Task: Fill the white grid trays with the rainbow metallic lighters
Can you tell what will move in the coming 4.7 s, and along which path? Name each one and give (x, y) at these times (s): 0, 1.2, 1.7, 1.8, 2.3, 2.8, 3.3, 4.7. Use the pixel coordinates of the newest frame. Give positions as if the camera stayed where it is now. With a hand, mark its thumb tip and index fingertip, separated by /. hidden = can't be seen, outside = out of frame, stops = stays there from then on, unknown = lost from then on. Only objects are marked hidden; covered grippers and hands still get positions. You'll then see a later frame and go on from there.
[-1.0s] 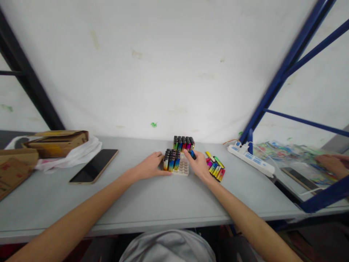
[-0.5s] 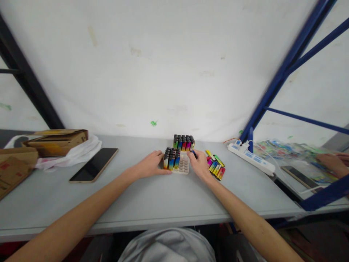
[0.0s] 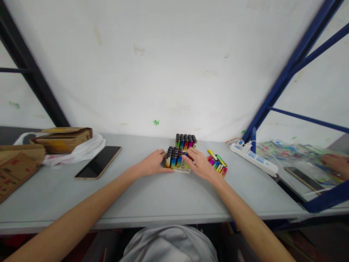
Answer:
yellow-gold metallic lighter: (212, 154) (212, 154) (212, 154) (212, 154) (213, 153) (209, 152) (211, 142) (196, 150)
right hand: (183, 156)/(188, 162) (216, 149)/(216, 149) (214, 151)/(215, 150) (217, 151)/(218, 151) (217, 158)/(219, 157) (208, 152)/(211, 154) (210, 139)/(214, 141) (192, 151)/(197, 159)

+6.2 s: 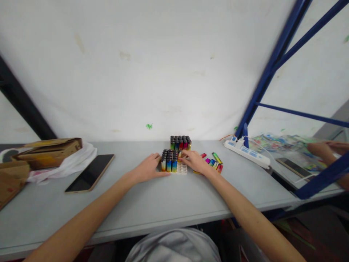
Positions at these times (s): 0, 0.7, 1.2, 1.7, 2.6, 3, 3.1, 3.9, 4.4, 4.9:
red and gold metallic lighter: (203, 156) (203, 156) (198, 149) (197, 147) (187, 154) (181, 156) stops
magenta and gold metallic lighter: (202, 173) (202, 173) (202, 173) (202, 173) hidden hidden hidden (202, 172) (196, 148) (193, 152)
right hand: (179, 159)/(180, 159) (203, 149)/(205, 149) (196, 150)/(195, 150) (190, 144)/(195, 154) (181, 153)/(187, 160) (180, 159)/(183, 162) (179, 161)/(184, 164) (207, 173)/(204, 171) (198, 140)/(193, 143) (186, 148)/(192, 158)

